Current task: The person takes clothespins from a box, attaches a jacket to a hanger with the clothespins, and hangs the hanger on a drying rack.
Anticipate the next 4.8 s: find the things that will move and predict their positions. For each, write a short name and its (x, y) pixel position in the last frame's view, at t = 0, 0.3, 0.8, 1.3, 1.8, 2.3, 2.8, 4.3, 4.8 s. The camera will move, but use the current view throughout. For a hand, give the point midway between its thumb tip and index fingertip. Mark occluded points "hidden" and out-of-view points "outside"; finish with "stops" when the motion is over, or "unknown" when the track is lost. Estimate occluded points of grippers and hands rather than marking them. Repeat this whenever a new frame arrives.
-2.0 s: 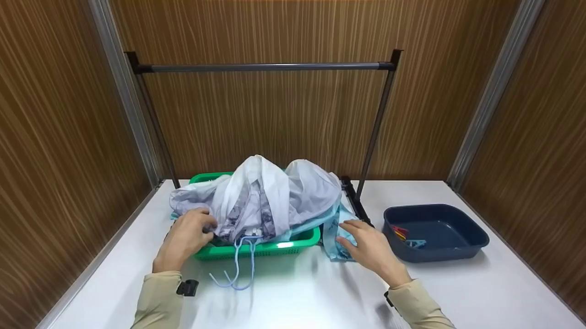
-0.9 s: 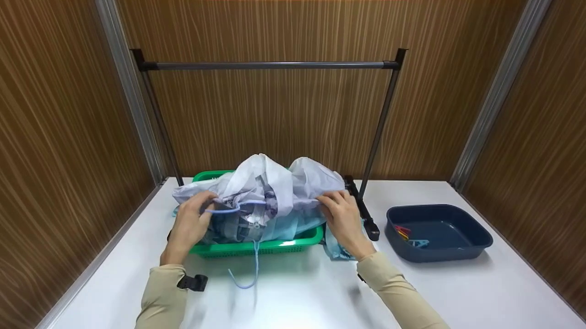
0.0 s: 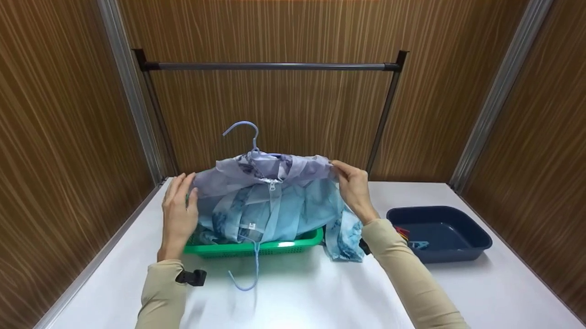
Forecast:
right hand: (337, 165) (339, 162) (337, 162) (336, 159) (336, 159) (336, 159) (338, 157) (397, 215) (403, 228)

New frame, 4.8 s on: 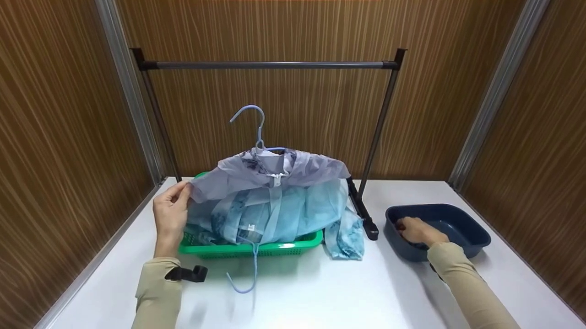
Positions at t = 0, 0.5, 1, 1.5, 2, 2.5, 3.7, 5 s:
red clothespin: (400, 228) (400, 228) (402, 227) (408, 225) (405, 216) (398, 213) (358, 197) (295, 173)
right hand: (402, 227) (404, 228) (406, 230) (409, 228) (413, 215) (401, 205) (367, 192) (307, 164)

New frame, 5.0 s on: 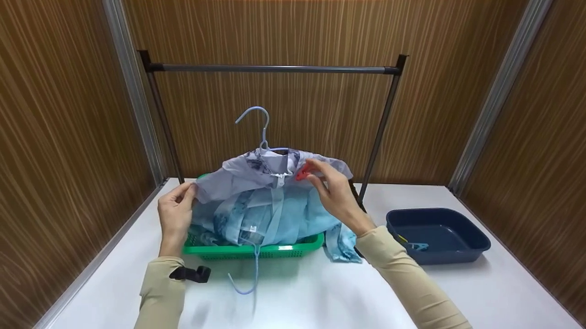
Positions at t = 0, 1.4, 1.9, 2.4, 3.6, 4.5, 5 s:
lavender jacket on a blue hanger: (272, 170) (284, 169) (281, 170) (279, 169) (281, 173) (274, 173) (271, 175)
red clothespin: (303, 173) (230, 166) (219, 164) hidden hidden (221, 167) (221, 167)
right hand: (311, 166) (233, 162) (225, 164) (226, 166) (226, 164) (254, 194) (278, 186)

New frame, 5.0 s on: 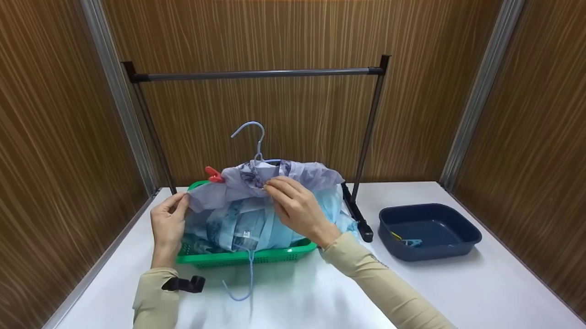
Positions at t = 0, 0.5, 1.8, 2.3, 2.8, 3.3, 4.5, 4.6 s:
light blue clothespin: (412, 242) (412, 242) (412, 242) (411, 240) (409, 238) (408, 237) (391, 202) (388, 200)
right hand: (272, 190) (313, 187) (388, 214) unknown

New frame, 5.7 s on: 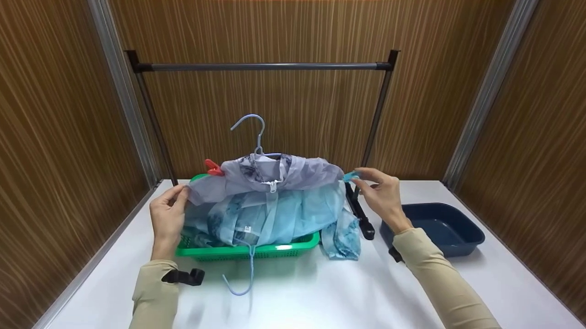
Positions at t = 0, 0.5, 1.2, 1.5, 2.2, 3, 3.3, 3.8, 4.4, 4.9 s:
lavender jacket on a blue hanger: (266, 175) (265, 175) (264, 176) (265, 175) (264, 175) (265, 176) (263, 175) (262, 166) (264, 164) (262, 158)
red clothespin: (213, 167) (214, 168) (214, 168) (213, 167) (214, 168) (216, 167) (214, 166) (216, 149) (222, 140) (223, 131)
light blue clothespin: (351, 176) (330, 166) (312, 159) (308, 157) (303, 154) (302, 159) (302, 154) (309, 147) (313, 147) (313, 140)
left hand: (193, 184) (194, 184) (194, 184) (193, 184) (194, 183) (194, 182) (193, 180) (193, 163) (199, 153) (195, 144)
right hand: (358, 174) (338, 162) (322, 155) (318, 152) (312, 149) (308, 154) (309, 151) (325, 161) (333, 166) (334, 162)

